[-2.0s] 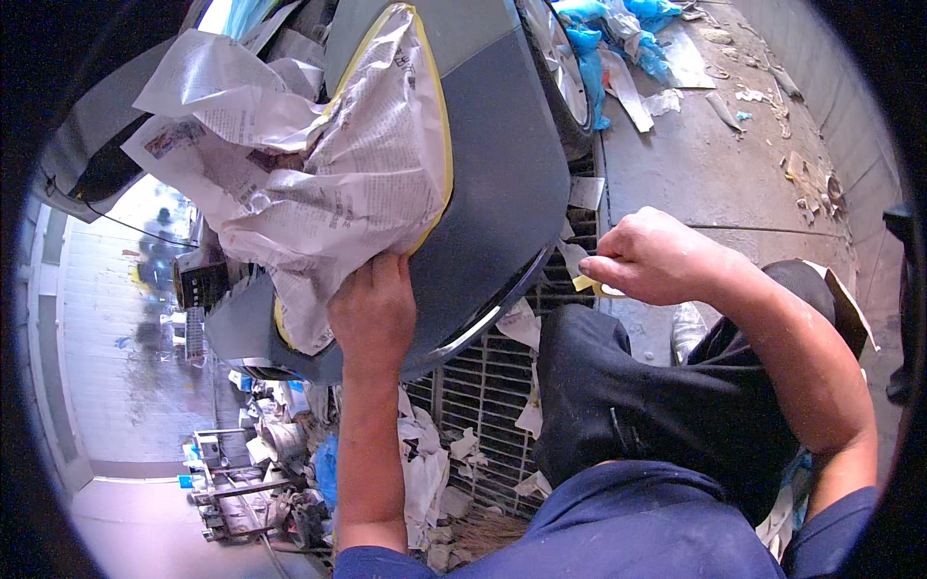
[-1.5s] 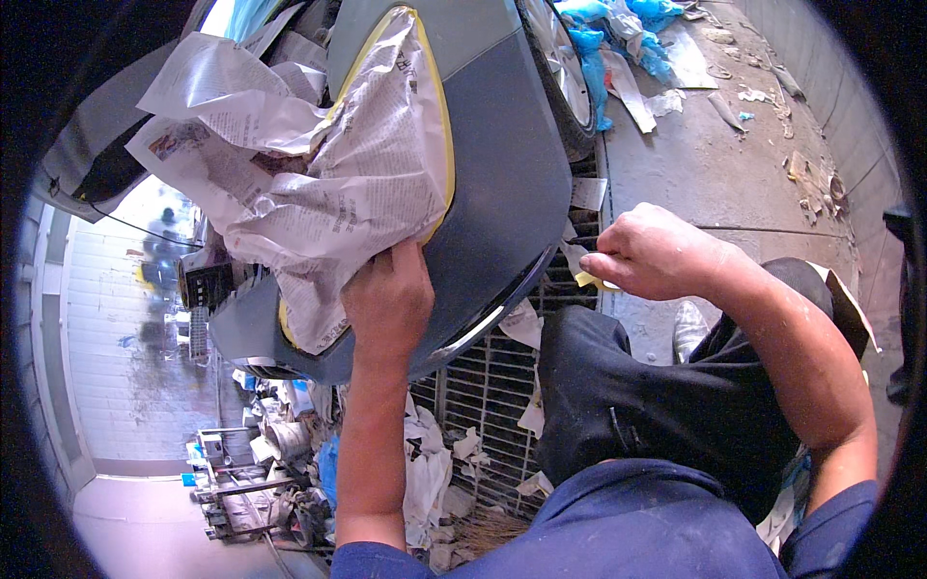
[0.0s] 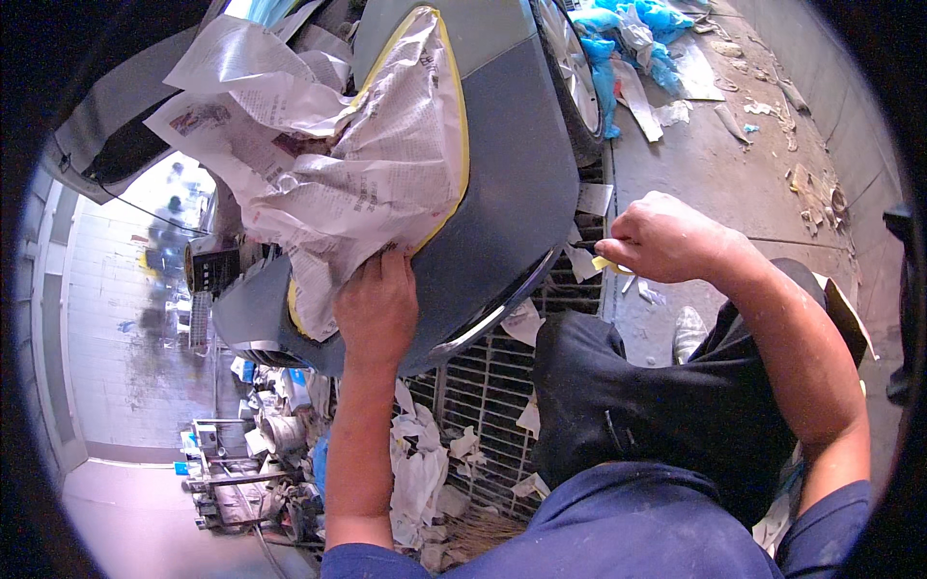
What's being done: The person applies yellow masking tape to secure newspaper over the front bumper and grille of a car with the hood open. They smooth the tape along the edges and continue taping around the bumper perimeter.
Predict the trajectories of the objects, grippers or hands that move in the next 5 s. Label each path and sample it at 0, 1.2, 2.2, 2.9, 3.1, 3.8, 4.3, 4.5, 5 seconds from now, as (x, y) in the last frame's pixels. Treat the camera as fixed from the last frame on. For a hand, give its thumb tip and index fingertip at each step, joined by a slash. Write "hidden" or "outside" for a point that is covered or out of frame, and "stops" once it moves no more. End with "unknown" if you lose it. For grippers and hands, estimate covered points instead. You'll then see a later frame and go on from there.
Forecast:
yellow masking tape roll: (616, 262) (616, 264) (620, 258) (627, 249) (625, 251) (619, 250) (578, 234) (550, 228) (533, 246)
crumpled newspaper sheet: (319, 162) (324, 158) (335, 150) (325, 160) stops
left hand: (403, 259)/(393, 264) (389, 276)/(370, 257) (388, 268)/(372, 242) (370, 284)/(348, 261) (382, 273)/(364, 248) (438, 214)/(414, 182) (473, 207)/(437, 170) (507, 250)/(490, 224) (505, 259)/(498, 261)
right hand: (603, 249)/(635, 255) (608, 251)/(640, 256) (611, 252)/(637, 256) (620, 243)/(651, 247) (621, 244)/(651, 248) (613, 242)/(642, 243) (579, 235)/(607, 234) (558, 244)/(570, 234) (535, 266)/(545, 253)

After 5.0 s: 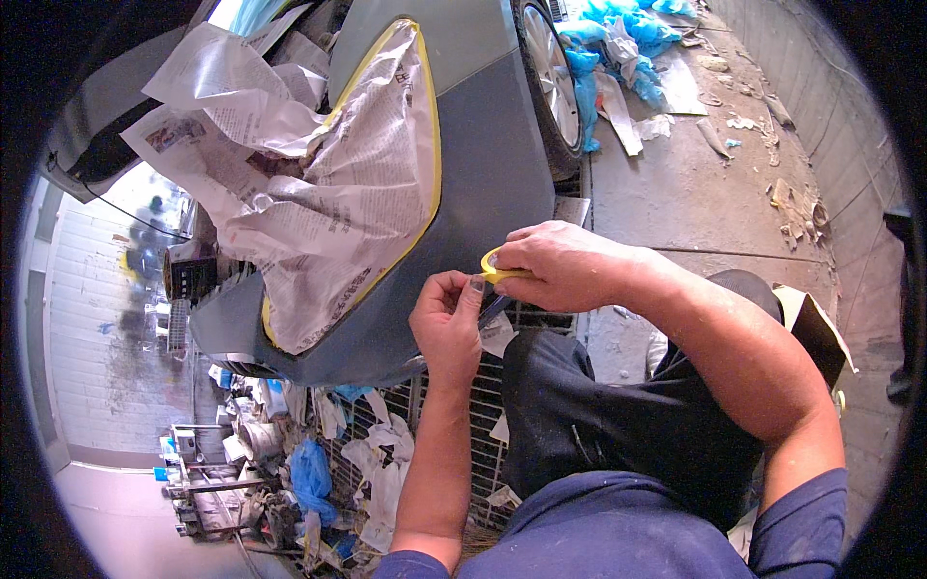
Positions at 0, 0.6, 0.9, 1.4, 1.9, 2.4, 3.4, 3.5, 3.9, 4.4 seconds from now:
yellow masking tape roll: (504, 266) (470, 214) (463, 212) (459, 212) (454, 209) (470, 207) (454, 192) (454, 192) stops
left hand: (476, 279)/(469, 280) (409, 247)/(399, 248) (408, 246)/(397, 245) (405, 246)/(395, 248) (411, 240)/(398, 246) (424, 231)/(413, 240) (428, 222)/(419, 239) (428, 219)/(419, 236) (434, 216)/(417, 229) (438, 207)/(424, 235)
right hand: (505, 287)/(516, 274) (448, 222)/(488, 214) (443, 221)/(483, 214) (443, 222)/(483, 214) (440, 219)/(479, 211) (459, 217)/(493, 204) (453, 198)/(478, 180) (454, 198)/(479, 180) (451, 195)/(476, 179) (449, 195)/(472, 173)

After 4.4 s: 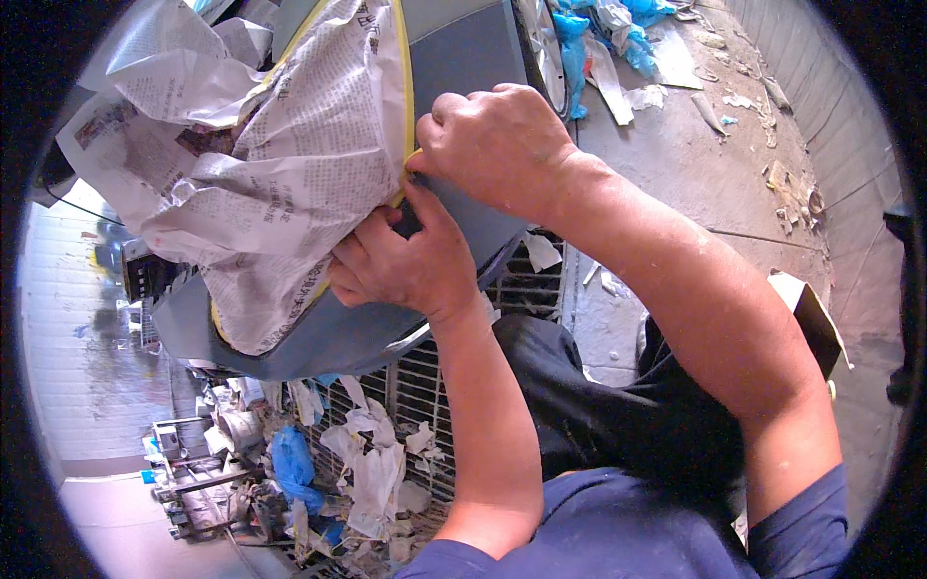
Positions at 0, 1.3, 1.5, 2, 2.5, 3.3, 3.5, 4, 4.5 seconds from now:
yellow masking tape roll: (423, 155) hidden hidden hidden (474, 143) (352, 192) (346, 191) stops
crumpled newspaper sheet: (240, 153) (240, 153) (240, 153) (224, 156) (255, 140) (265, 141) (276, 128) stops
left hand: (411, 179)/(394, 213) (379, 224)/(369, 251) (358, 271)/(338, 280) (333, 194)/(246, 167) (247, 130)/(245, 161) (271, 56)/(302, 47) (294, 37)/(301, 42) (312, 47)/(323, 43) (307, 38)/(315, 34)
right hand: (424, 163)/(452, 138) (530, 167)/(571, 173) (532, 171)/(574, 175) (538, 195)/(576, 191) (436, 98)/(438, 38) (268, 163)/(280, 89) stops

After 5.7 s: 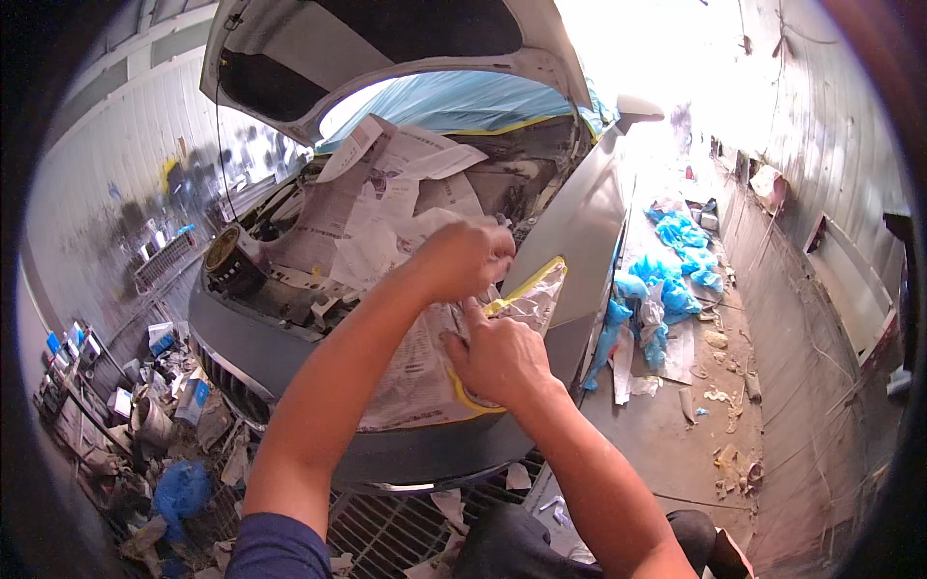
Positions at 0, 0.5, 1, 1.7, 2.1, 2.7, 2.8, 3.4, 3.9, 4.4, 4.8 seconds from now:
yellow masking tape roll: (478, 391) (559, 460) hidden hidden (552, 421) (500, 341) (493, 329) (462, 360) (449, 415) stops
crumpled newspaper sheet: (443, 311) (449, 325) (453, 316) (442, 286) (436, 294) (436, 269) stops
left hand: (505, 263)/(503, 255) (485, 310)/(489, 309) (464, 330)/(485, 313) (469, 350)/(484, 316) (476, 352)/(486, 326) (477, 316)/(492, 330) (478, 307)/(497, 319) (473, 321)/(472, 325) (506, 301)/(509, 298) (500, 308)/(512, 303) (504, 313)/(510, 305)
right hand: (450, 339)/(476, 297) (537, 423)/(538, 385) (502, 382)/(497, 325) (496, 385)/(501, 352) (519, 372)/(528, 402) (489, 345)/(514, 347) (481, 334)/(507, 333) (460, 340)/(466, 371) (473, 374)/(450, 407) (476, 376)/(459, 406) (475, 376)/(456, 412)

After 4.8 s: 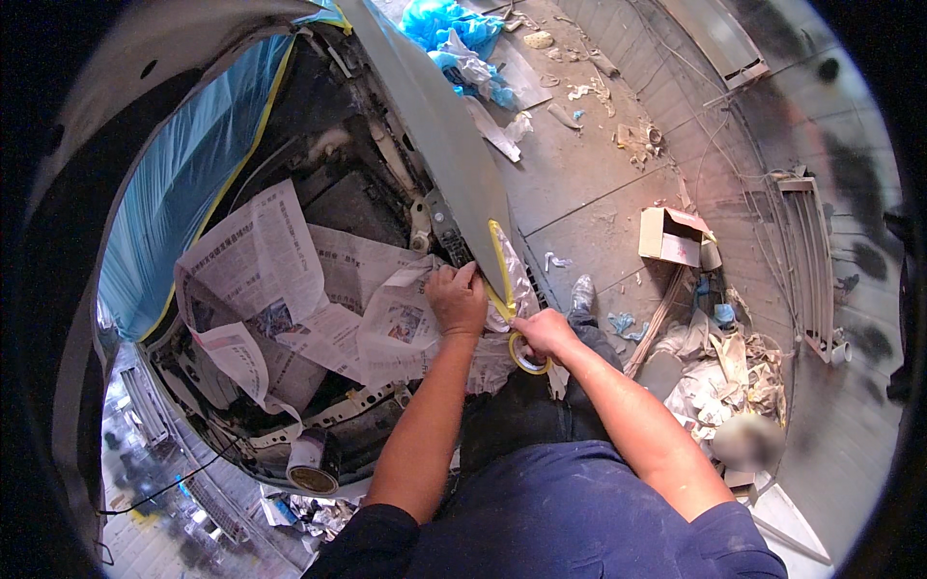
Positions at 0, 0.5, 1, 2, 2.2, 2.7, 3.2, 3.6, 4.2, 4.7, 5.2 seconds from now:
yellow masking tape roll: (529, 352) (529, 352) (530, 350) (527, 350) (527, 351) (526, 351) (492, 389) (520, 349) stops
left hand: (476, 273)/(472, 265) (476, 284)/(474, 278) (477, 279)/(472, 273) (490, 307)/(474, 271) (493, 309)/(474, 270) (502, 316)/(475, 269) (505, 314)/(474, 270) (491, 331)/(479, 308) (482, 297)/(479, 296) (486, 293)/(483, 288) (480, 287)/(475, 285)
right hand: (509, 321)/(525, 344) (509, 321)/(524, 343) (508, 320)/(522, 341) (506, 319)/(521, 342) (507, 318)/(520, 341) (513, 320)/(519, 341) (483, 346)/(484, 362) (516, 335)/(517, 348) (508, 326)/(518, 351) (505, 320)/(515, 345) (505, 319)/(517, 340)

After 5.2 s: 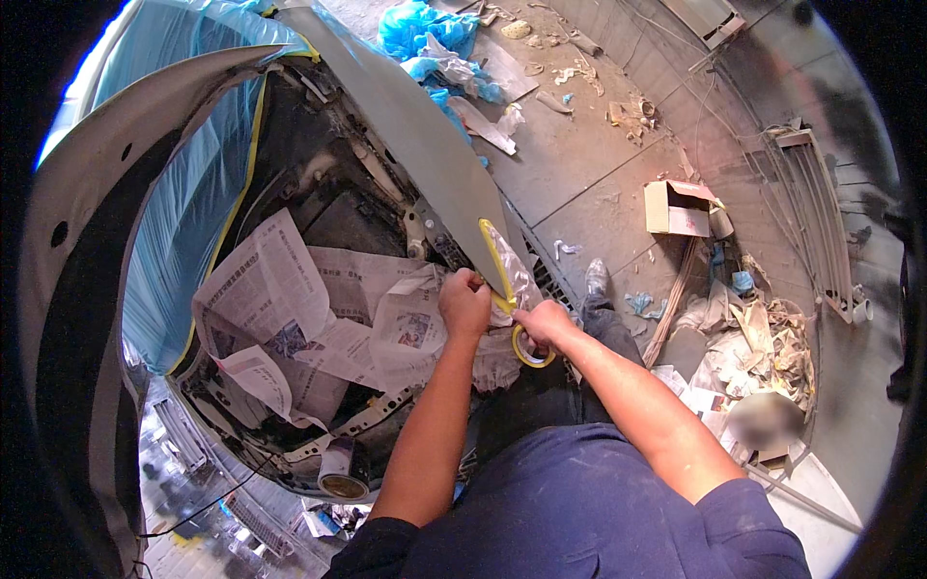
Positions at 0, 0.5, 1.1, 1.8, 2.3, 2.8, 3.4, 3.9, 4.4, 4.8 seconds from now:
yellow masking tape roll: (533, 345) (531, 344) (533, 344) (535, 344) (523, 363) (551, 353) (527, 336) (548, 326) (542, 303) (542, 303)
left hand: (483, 286)/(477, 284) (487, 292)/(477, 283) (492, 297)/(472, 271) (508, 308)/(473, 276) (502, 302)/(474, 270) (510, 328)/(510, 300) (500, 325)/(499, 318) (493, 310)/(488, 313) (493, 303)/(488, 307) (494, 301)/(485, 308)
right hand: (513, 314)/(527, 333) (509, 315)/(527, 331) (510, 313)/(526, 331) (515, 311)/(524, 330) (512, 332)/(517, 347) (542, 322)/(545, 344) (524, 324)/(527, 331) (522, 314)/(541, 311) (521, 295)/(539, 290) (522, 294)/(537, 289)

